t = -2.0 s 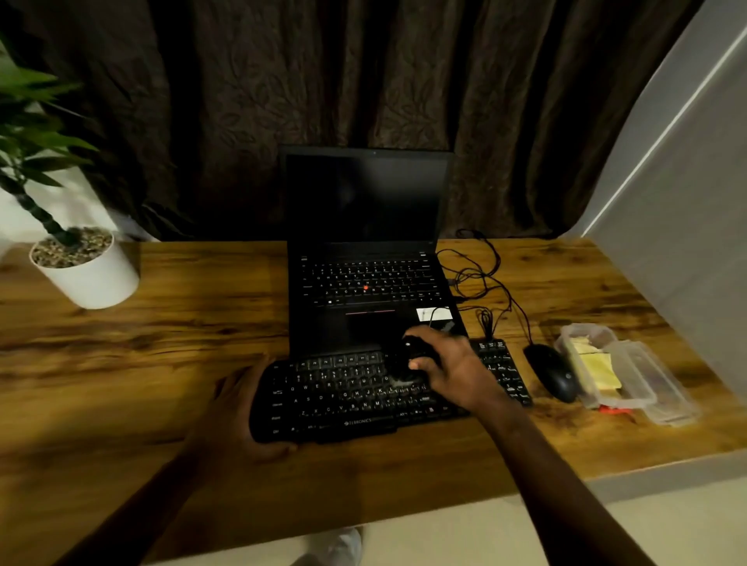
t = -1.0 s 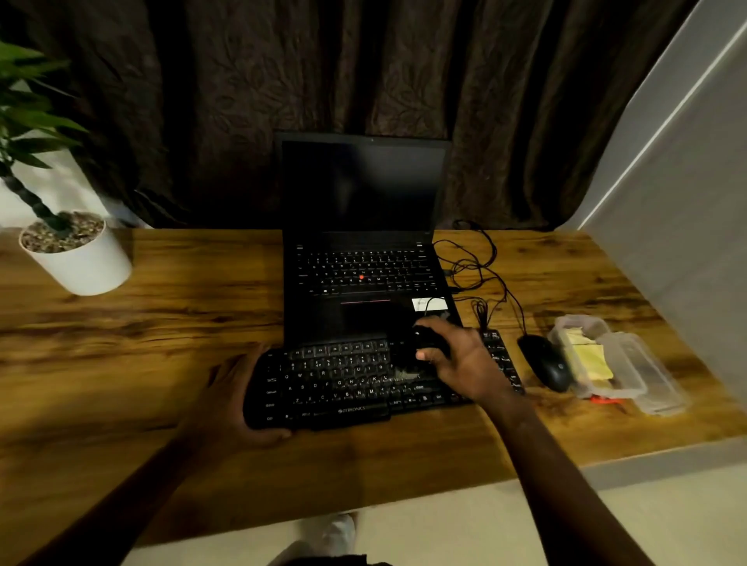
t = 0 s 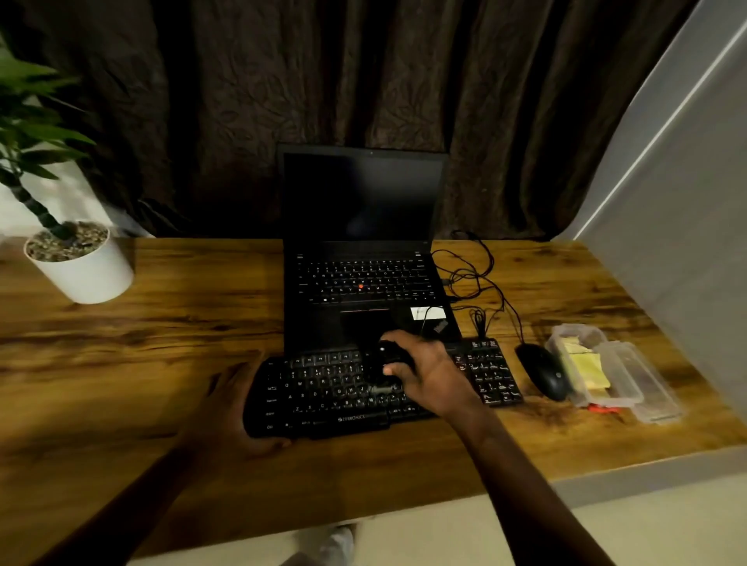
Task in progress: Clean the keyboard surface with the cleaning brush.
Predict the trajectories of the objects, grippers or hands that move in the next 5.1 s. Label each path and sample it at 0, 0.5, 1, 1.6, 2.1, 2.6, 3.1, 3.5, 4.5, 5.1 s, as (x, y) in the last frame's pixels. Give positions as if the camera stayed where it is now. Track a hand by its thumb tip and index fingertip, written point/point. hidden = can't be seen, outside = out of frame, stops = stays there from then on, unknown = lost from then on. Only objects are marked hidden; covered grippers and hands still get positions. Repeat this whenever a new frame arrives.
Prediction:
black cleaning brush: (386, 362) (371, 368) (361, 368) (352, 367) (333, 371) (310, 372) (303, 370) (321, 368) (292, 383) (330, 382)
right hand: (387, 366)/(378, 340) (371, 372)/(363, 342) (363, 372)/(353, 342) (354, 372)/(343, 343) (333, 373)/(325, 343) (306, 378)/(298, 349) (299, 377)/(290, 351) (319, 372)/(311, 343) (291, 386)/(285, 361) (332, 385)/(323, 357)

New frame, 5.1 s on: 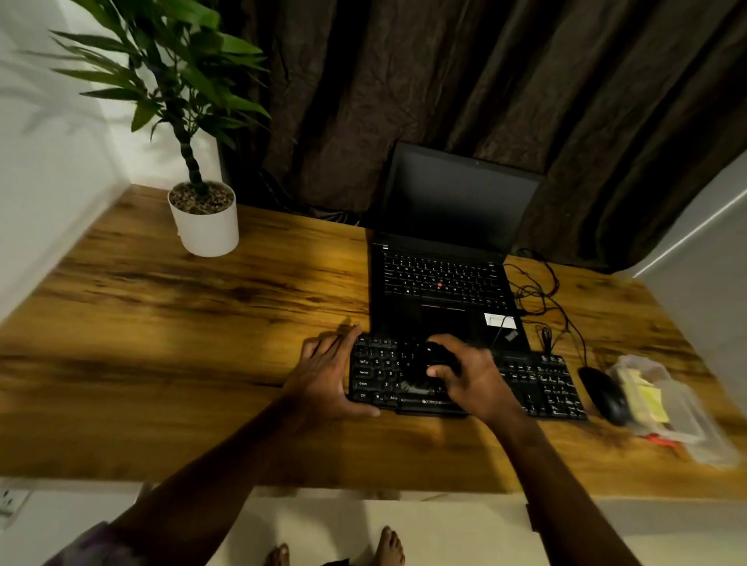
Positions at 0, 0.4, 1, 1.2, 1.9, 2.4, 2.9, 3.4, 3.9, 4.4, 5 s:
black cleaning brush: (427, 365) (423, 366) (455, 369) (449, 368) (471, 369) (475, 373) (494, 377) (481, 376) (466, 369) (456, 370) (412, 368)
right hand: (428, 369)/(424, 341) (426, 370)/(421, 345) (456, 368)/(456, 350) (451, 371)/(450, 350) (471, 370)/(469, 350) (478, 375)/(475, 353) (501, 382)/(496, 357) (485, 381)/(480, 357) (469, 373)/(463, 349) (457, 372)/(456, 348) (412, 368)/(409, 342)

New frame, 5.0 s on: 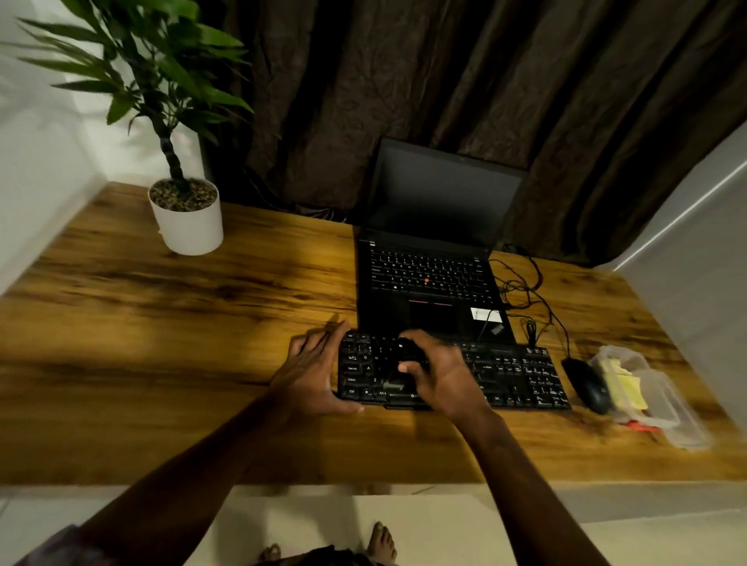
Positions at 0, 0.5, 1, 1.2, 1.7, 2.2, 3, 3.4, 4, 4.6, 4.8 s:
black cleaning brush: (400, 362) (389, 366) (410, 370) (383, 374) (416, 379) (474, 382) (493, 379) (497, 381) (509, 386) (529, 382) (559, 387)
left hand: (363, 409)/(344, 318) (364, 409)/(344, 317) (364, 408)/(345, 317) (363, 409)/(346, 318) (362, 411)/(344, 319) (364, 409)/(346, 319) (363, 411)/(346, 318) (363, 410)/(346, 318) (369, 394)/(352, 324) (382, 367)/(354, 331) (384, 366)/(354, 332)
right hand: (400, 362)/(397, 336) (391, 365)/(386, 340) (407, 373)/(404, 344) (382, 373)/(377, 348) (414, 379)/(413, 356) (477, 385)/(473, 357) (494, 381)/(491, 358) (501, 386)/(496, 360) (514, 394)/(509, 363) (533, 384)/(528, 357) (563, 393)/(559, 365)

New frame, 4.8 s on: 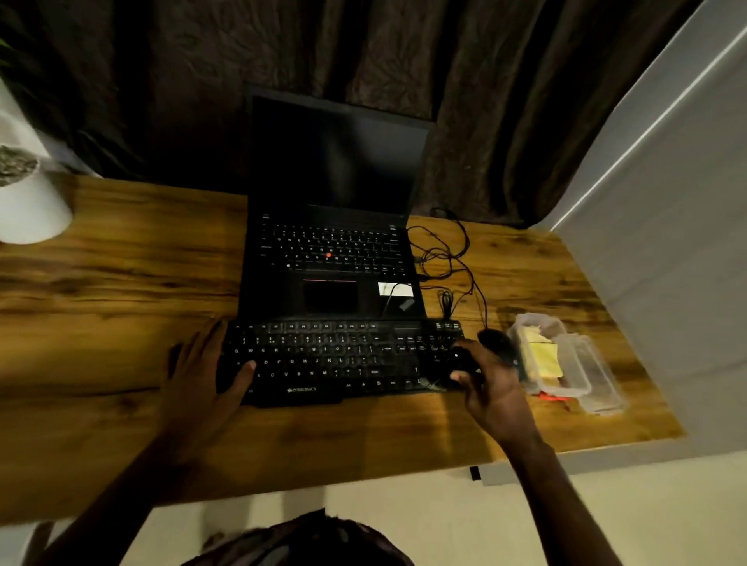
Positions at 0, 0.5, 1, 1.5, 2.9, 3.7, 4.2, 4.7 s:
black cleaning brush: (453, 368) (461, 379) (456, 355) (447, 334) (422, 312) (469, 302) (474, 304) (475, 308)
right hand: (457, 374)/(454, 344) (462, 381)/(461, 357) (458, 358)/(454, 328) (443, 338)/(439, 311) (428, 313)/(421, 288) (468, 304)/(463, 280) (469, 304)/(464, 283) (476, 309)/(469, 290)

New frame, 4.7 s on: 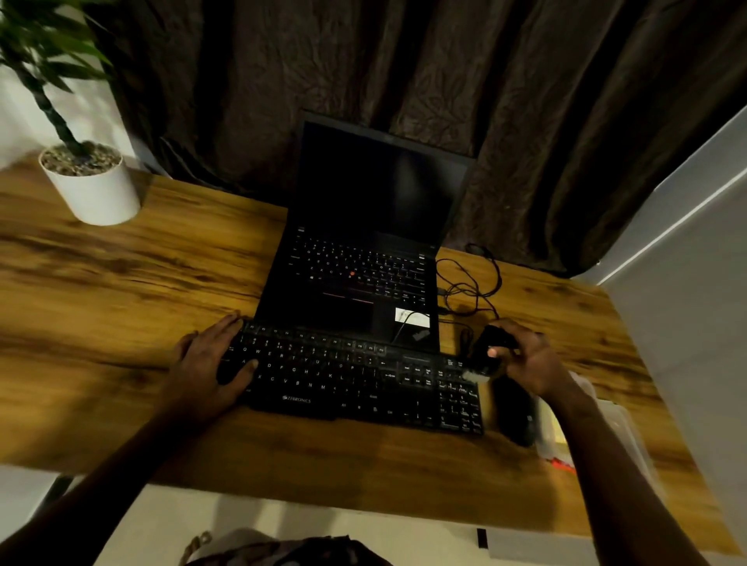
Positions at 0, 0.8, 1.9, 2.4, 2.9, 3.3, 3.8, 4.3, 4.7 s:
black cleaning brush: (490, 350) (452, 350) (460, 360) (449, 361) (456, 365) (484, 374) (491, 378) (498, 382) (481, 387)
right hand: (492, 352)/(486, 331) (450, 351)/(448, 325) (463, 360)/(461, 339) (448, 362)/(446, 335) (452, 368)/(451, 339) (482, 376)/(480, 347) (490, 381)/(485, 352) (493, 385)/(491, 360) (483, 387)/(477, 362)

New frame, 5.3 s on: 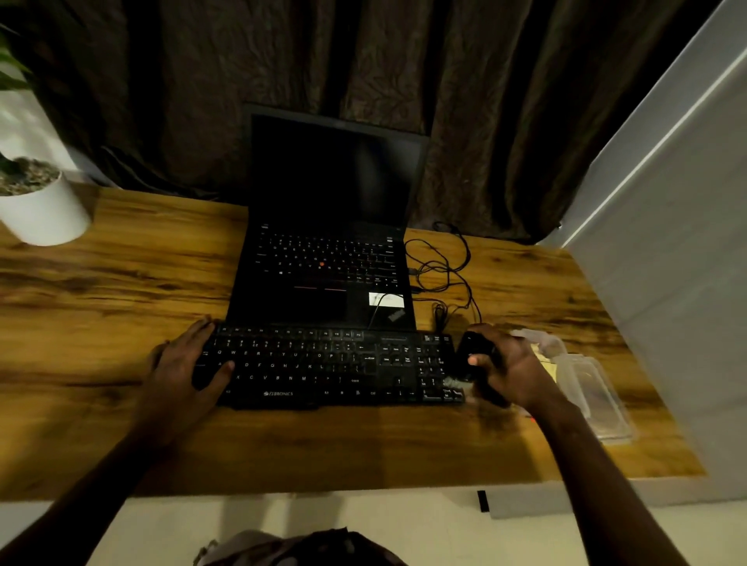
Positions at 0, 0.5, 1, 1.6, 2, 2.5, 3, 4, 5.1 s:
black cleaning brush: (469, 356) (463, 355) (457, 362) (463, 366) (437, 366) (435, 367) (439, 364) (440, 363) (377, 351)
right hand: (469, 356)/(462, 334) (462, 358)/(455, 335) (456, 360)/(451, 340) (461, 364)/(455, 339) (437, 367)/(432, 338) (435, 367)/(430, 335) (442, 365)/(435, 334) (441, 363)/(436, 335) (375, 352)/(367, 323)

